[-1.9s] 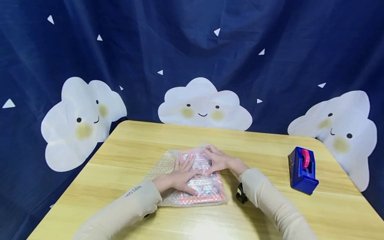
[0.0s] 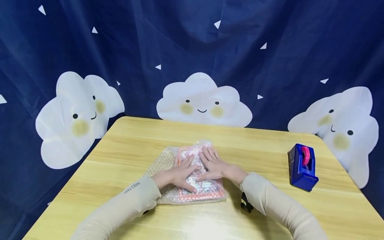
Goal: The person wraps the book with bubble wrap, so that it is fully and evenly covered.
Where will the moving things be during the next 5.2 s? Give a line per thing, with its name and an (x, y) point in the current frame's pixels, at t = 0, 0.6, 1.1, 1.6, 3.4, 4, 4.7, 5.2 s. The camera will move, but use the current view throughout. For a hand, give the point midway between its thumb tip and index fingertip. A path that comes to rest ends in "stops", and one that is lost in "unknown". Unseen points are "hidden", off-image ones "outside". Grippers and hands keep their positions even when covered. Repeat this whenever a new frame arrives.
clear bubble wrap sheet: (186, 176) (186, 175) (185, 175) (181, 176) (197, 175) stops
right hand: (197, 165) (196, 165) (195, 166) (195, 166) (198, 157) (201, 154) (205, 150) (207, 149)

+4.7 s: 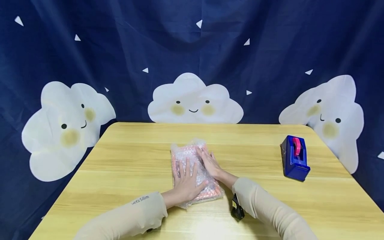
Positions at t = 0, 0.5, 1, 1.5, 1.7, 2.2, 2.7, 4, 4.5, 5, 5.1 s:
right hand: (198, 150) (200, 148) (202, 146) (205, 145) (210, 147) (225, 152) (235, 168) (261, 186) (272, 186) (293, 172) (298, 168)

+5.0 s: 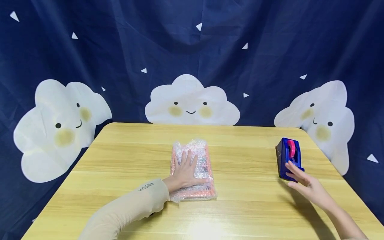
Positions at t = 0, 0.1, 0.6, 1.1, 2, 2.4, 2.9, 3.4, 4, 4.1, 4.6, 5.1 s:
strip of clear tape: hidden hidden hidden hidden (296, 160) (297, 161) (296, 162) (299, 167) (297, 167) stops
right hand: (289, 173) (293, 169) (305, 163) (303, 160) (303, 161) (304, 162) (308, 161) (309, 163) (299, 167) (298, 167) (296, 167) (295, 167)

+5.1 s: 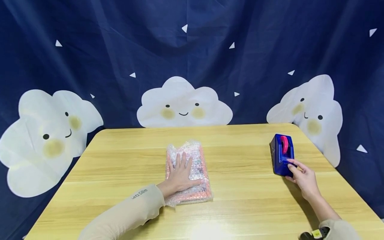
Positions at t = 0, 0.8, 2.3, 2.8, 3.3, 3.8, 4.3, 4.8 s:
strip of clear tape: (289, 164) (290, 164) (251, 174) (222, 171) (207, 167) (202, 166) stops
right hand: (288, 163) (288, 163) (247, 159) (218, 154) (205, 151) (199, 155) (197, 156) (197, 157)

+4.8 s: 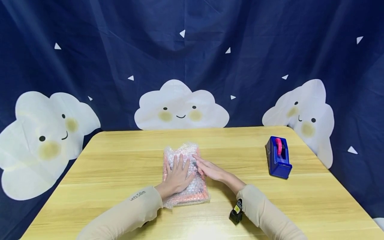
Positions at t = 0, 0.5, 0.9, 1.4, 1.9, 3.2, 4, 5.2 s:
right hand: (194, 159) (194, 167) (194, 170) (194, 171) (193, 167) (195, 167) (194, 167) (198, 167)

